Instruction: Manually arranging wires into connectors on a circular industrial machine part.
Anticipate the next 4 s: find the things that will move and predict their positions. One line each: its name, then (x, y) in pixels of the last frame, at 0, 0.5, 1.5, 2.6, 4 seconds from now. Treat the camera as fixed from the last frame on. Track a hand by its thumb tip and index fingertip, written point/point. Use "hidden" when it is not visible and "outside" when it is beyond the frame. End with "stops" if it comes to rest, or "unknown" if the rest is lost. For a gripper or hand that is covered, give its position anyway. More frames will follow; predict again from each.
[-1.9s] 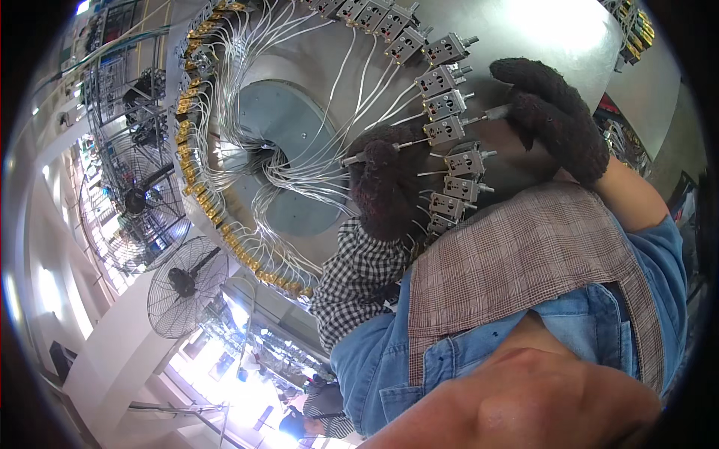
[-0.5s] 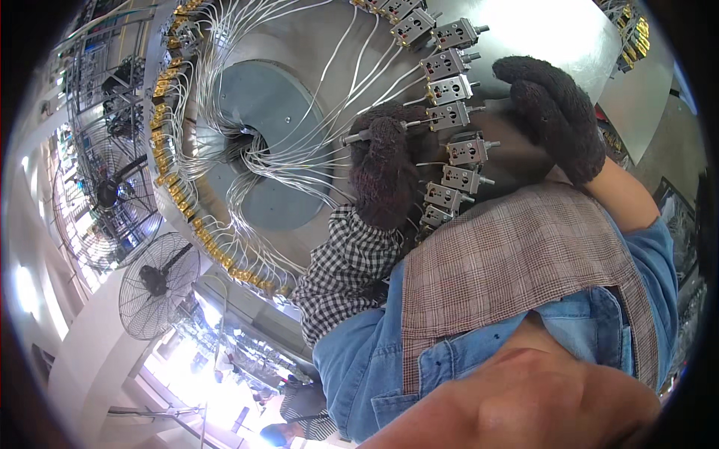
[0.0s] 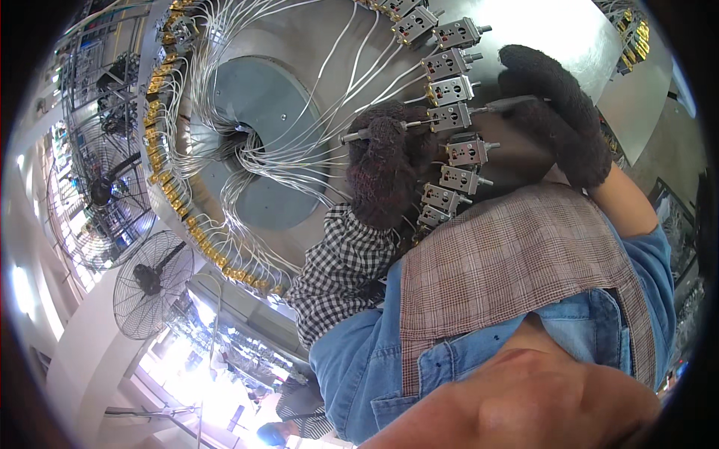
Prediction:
slim silver screwdriver: (382, 130) (384, 129) (384, 128) (385, 129) (367, 86)
gray metal adjusting tool: (506, 104) (511, 106) (510, 109) (511, 107) (458, 40)
metal thermostat with capillary wire: (449, 117) (455, 116) (456, 117) (458, 116) (442, 85)
left hand: (385, 118)/(410, 111) (389, 118)/(401, 105) (389, 118)/(403, 109) (387, 117)/(399, 102) (359, 75)/(375, 64)
right hand: (528, 102)/(509, 65) (528, 111)/(515, 66) (537, 87)/(512, 67) (526, 102)/(511, 72) (481, 26)/(449, 21)

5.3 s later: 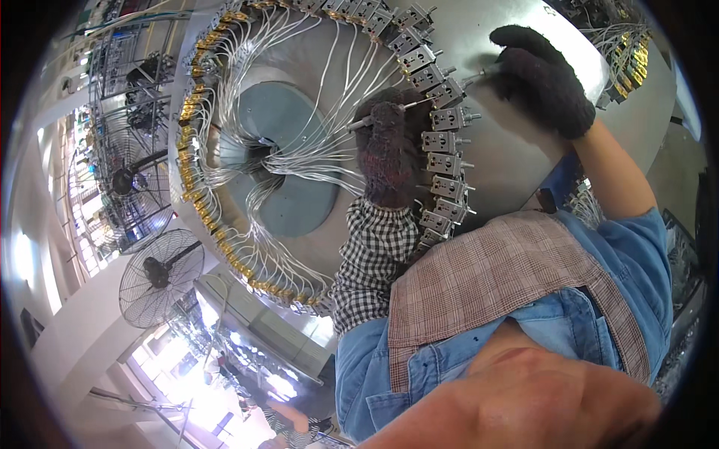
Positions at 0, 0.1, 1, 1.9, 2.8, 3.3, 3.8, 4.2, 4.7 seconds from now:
slim silver screwdriver: (384, 116) (388, 114) (396, 120) (398, 124) (396, 127) (399, 131) (395, 129) (393, 146) (396, 144)
gray metal adjusting tool: (490, 72) (491, 75) (493, 71) (495, 71) (493, 73) (495, 79) (493, 77) (516, 121) (510, 128)
left hand: (380, 107)/(391, 93) (383, 107)/(395, 91) (400, 104)/(426, 97) (408, 108)/(438, 105) (391, 111)/(422, 101) (399, 119)/(415, 109) (396, 115)/(417, 107) (389, 134)/(411, 124) (392, 135)/(423, 124)
right hand: (510, 56)/(493, 41) (509, 60)/(493, 43) (512, 53)/(491, 40) (500, 45)/(486, 38) (506, 50)/(483, 37) (500, 51)/(489, 50) (506, 60)/(482, 39) (543, 115)/(525, 82) (534, 126)/(515, 112)

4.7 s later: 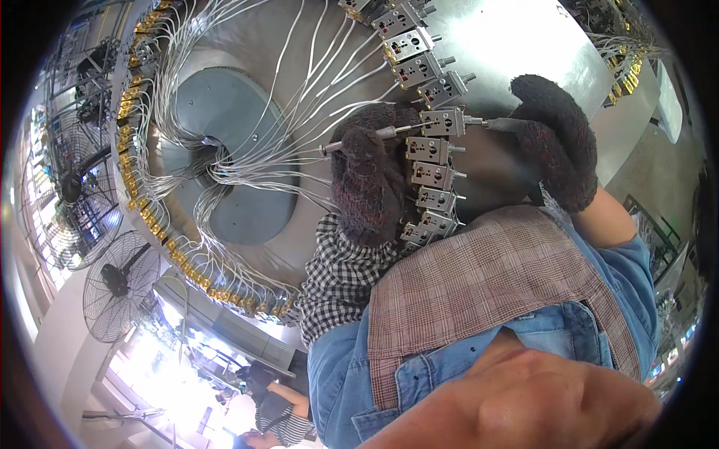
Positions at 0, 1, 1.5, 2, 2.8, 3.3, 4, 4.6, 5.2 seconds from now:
slim silver screwdriver: (368, 138) (365, 129) (365, 124) (362, 123) (362, 121) (362, 120) (360, 119) (358, 123) (365, 119)
gray metal adjusting tool: (504, 125) (501, 120) (501, 122) (496, 116) (504, 110) (499, 116) (497, 108) stops
left hand: (364, 128)/(400, 114) (350, 119)/(402, 96) (355, 113)/(396, 101) (346, 116)/(380, 97) (346, 109)/(389, 96) (345, 107)/(390, 98) (346, 109)/(396, 99) (353, 117)/(370, 86) (359, 106)/(392, 100)
right hand: (533, 125)/(513, 108) (528, 131)/(511, 98) (531, 132)/(514, 102) (526, 122)/(510, 93) (529, 119)/(514, 88) (523, 118)/(508, 88) (527, 106)/(512, 71) (527, 106)/(509, 74) (522, 101)/(504, 78)

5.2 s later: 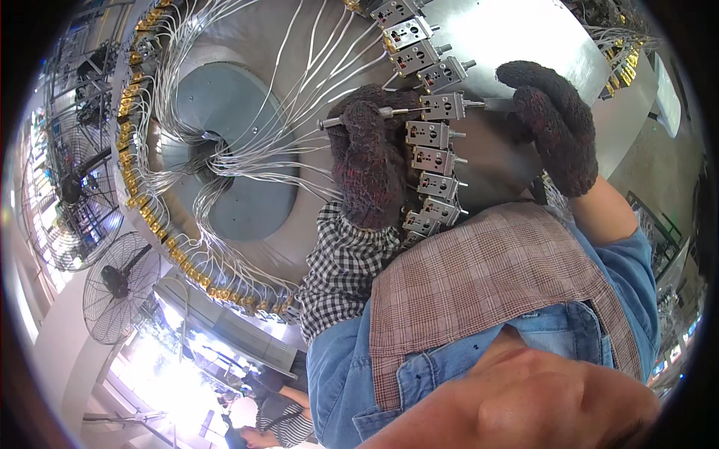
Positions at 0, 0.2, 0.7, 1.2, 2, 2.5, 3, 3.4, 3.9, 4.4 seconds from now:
slim silver screwdriver: (367, 116) (365, 115) (365, 115) (364, 116) (369, 112) (364, 116) (356, 131) (358, 125) stops
gray metal adjusting tool: (501, 104) (501, 107) (501, 109) (501, 108) (502, 103) (501, 104) (497, 130) (489, 131) stops
metal thermostat with capillary wire: (443, 107) (441, 107) (440, 106) (440, 106) (443, 104) (440, 105) (444, 90) stops
left hand: (362, 103)/(394, 96) (354, 103)/(396, 96) (343, 104)/(395, 87) (345, 103)/(407, 90) (360, 96)/(401, 92) (353, 104)/(404, 90) (335, 125)/(363, 110) (339, 119)/(363, 98) (341, 122)/(358, 96) (340, 118)/(356, 94)
right hand: (524, 97)/(506, 74) (531, 103)/(513, 71) (536, 112)/(522, 67) (527, 116)/(516, 74) (528, 88)/(509, 62) (524, 112)/(516, 58) (521, 133)/(512, 91) (509, 133)/(506, 92) (509, 145)/(512, 95) (507, 140)/(507, 104)

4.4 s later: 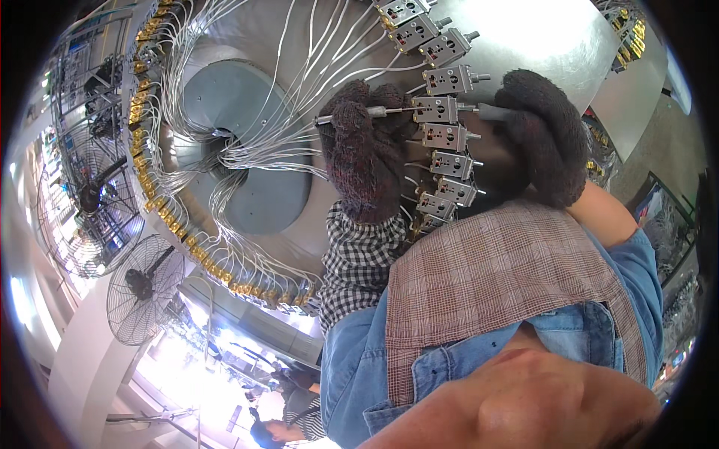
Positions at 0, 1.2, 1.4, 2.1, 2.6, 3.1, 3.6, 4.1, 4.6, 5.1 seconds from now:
right hand: (517, 122)/(514, 86) (522, 101)/(502, 70) (518, 103)/(506, 67) (522, 113)/(520, 62) (513, 112)/(508, 77) (526, 100)/(506, 77) (508, 119)/(506, 63) (516, 106)/(509, 64) (509, 113)/(503, 63) (505, 115)/(506, 63)

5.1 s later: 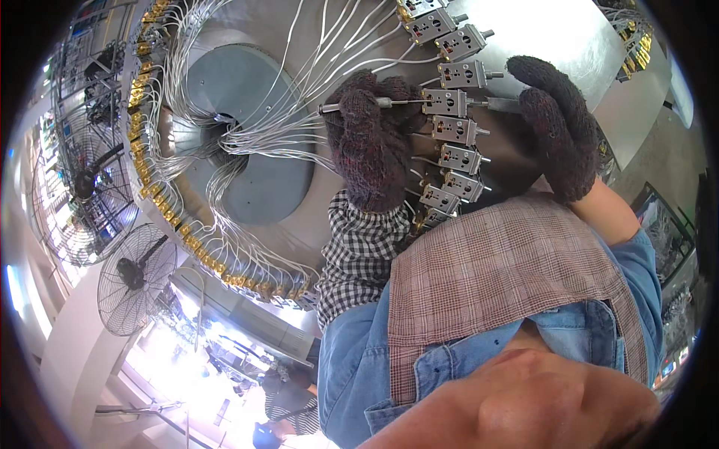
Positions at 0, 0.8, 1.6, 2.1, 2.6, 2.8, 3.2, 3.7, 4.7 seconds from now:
slim silver screwdriver: (367, 104) (365, 106) (378, 125) (373, 122) stops
gray metal adjusting tool: (504, 104) (506, 106) (511, 135) stops
left hand: (353, 96)/(368, 78) (347, 100)/(363, 76) (364, 117)/(389, 113) (355, 117)/(370, 95) (361, 113)/(375, 91) (361, 113)/(371, 92) (367, 112)/(379, 92) (362, 114)/(369, 89) (357, 112)/(371, 89)
right hand: (515, 119)/(519, 68) (526, 117)/(522, 68) (528, 143)/(522, 114) (514, 152)/(515, 119) (516, 152)/(516, 117) (518, 151)/(518, 110) (519, 144)/(512, 109) (529, 148)/(525, 106) (526, 150)/(530, 103)

